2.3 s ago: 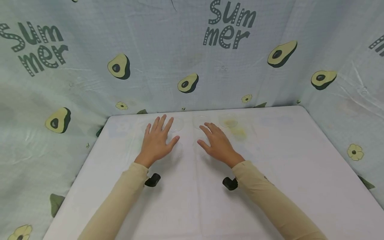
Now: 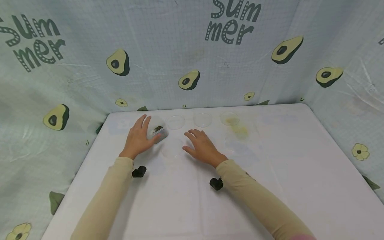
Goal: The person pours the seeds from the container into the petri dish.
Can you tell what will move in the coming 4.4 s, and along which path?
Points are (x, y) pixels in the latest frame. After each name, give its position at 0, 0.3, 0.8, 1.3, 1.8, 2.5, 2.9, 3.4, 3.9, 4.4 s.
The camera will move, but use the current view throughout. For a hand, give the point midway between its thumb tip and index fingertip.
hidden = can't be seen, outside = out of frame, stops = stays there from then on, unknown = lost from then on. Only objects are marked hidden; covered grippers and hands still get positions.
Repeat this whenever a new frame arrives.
right hand: (182, 141) (180, 143) (176, 144) (174, 145) (175, 146) (176, 146) (175, 147) (175, 147) (174, 147) (174, 140)

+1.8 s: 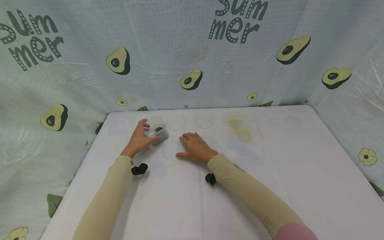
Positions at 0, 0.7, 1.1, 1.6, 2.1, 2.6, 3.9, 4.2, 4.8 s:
clear plastic seed container: (156, 131) (154, 131) (154, 131) (157, 133) (156, 133) (156, 131) (155, 121) (156, 120) (158, 118)
left hand: (151, 128) (152, 129) (152, 130) (155, 132) (155, 132) (153, 130) (153, 120) (155, 118) (156, 116)
right hand: (176, 147) (177, 148) (176, 148) (176, 148) (176, 148) (175, 141) (178, 123) stops

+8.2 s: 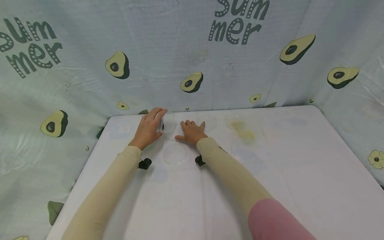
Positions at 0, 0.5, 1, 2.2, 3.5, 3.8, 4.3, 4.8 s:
clear plastic seed container: (165, 123) (166, 124) (167, 124) (170, 125) (167, 121) (164, 121) (159, 122) (153, 123)
left hand: (163, 122) (164, 122) (164, 121) (167, 121) (160, 119) (157, 119) (154, 121) (149, 122)

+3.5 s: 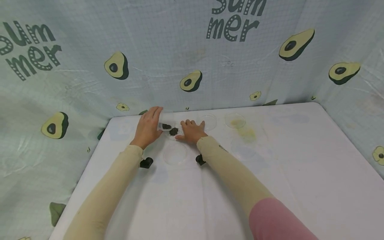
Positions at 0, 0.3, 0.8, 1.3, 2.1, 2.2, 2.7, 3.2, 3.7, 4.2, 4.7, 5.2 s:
clear plastic seed container: (167, 121) (164, 120) (158, 122) (153, 123) (148, 126) (148, 125) (145, 128) stops
left hand: (160, 119) (157, 119) (154, 121) (149, 122) (143, 124) (143, 124) (140, 127) (139, 127) (142, 126) (151, 127) (160, 133) (167, 142)
right hand: (176, 131) (177, 131) (176, 131) (177, 131) (176, 130) (177, 131) (177, 131) (175, 130) (177, 127) (184, 125) (191, 123) (197, 122)

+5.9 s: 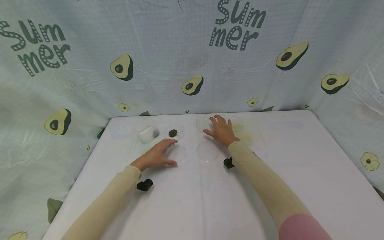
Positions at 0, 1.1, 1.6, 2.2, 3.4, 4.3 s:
clear petri dish lid: (175, 154) (174, 152) (172, 142) (174, 136) (174, 132) (175, 131)
left hand: (175, 152) (174, 152) (172, 142) (175, 136) (176, 132) (177, 130)

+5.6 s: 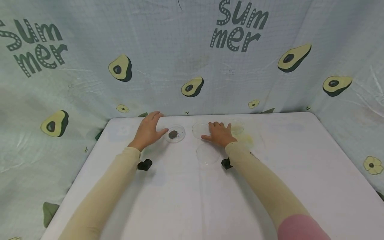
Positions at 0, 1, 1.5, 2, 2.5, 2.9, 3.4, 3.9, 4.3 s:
clear plastic seed container: (146, 134) (146, 134) (145, 133) (146, 132) (146, 127) (149, 123) (155, 120) (163, 117) (167, 115)
left hand: (163, 122) (139, 126) (139, 130) (140, 129) (141, 125) (144, 121) (149, 118) (157, 115) (163, 114)

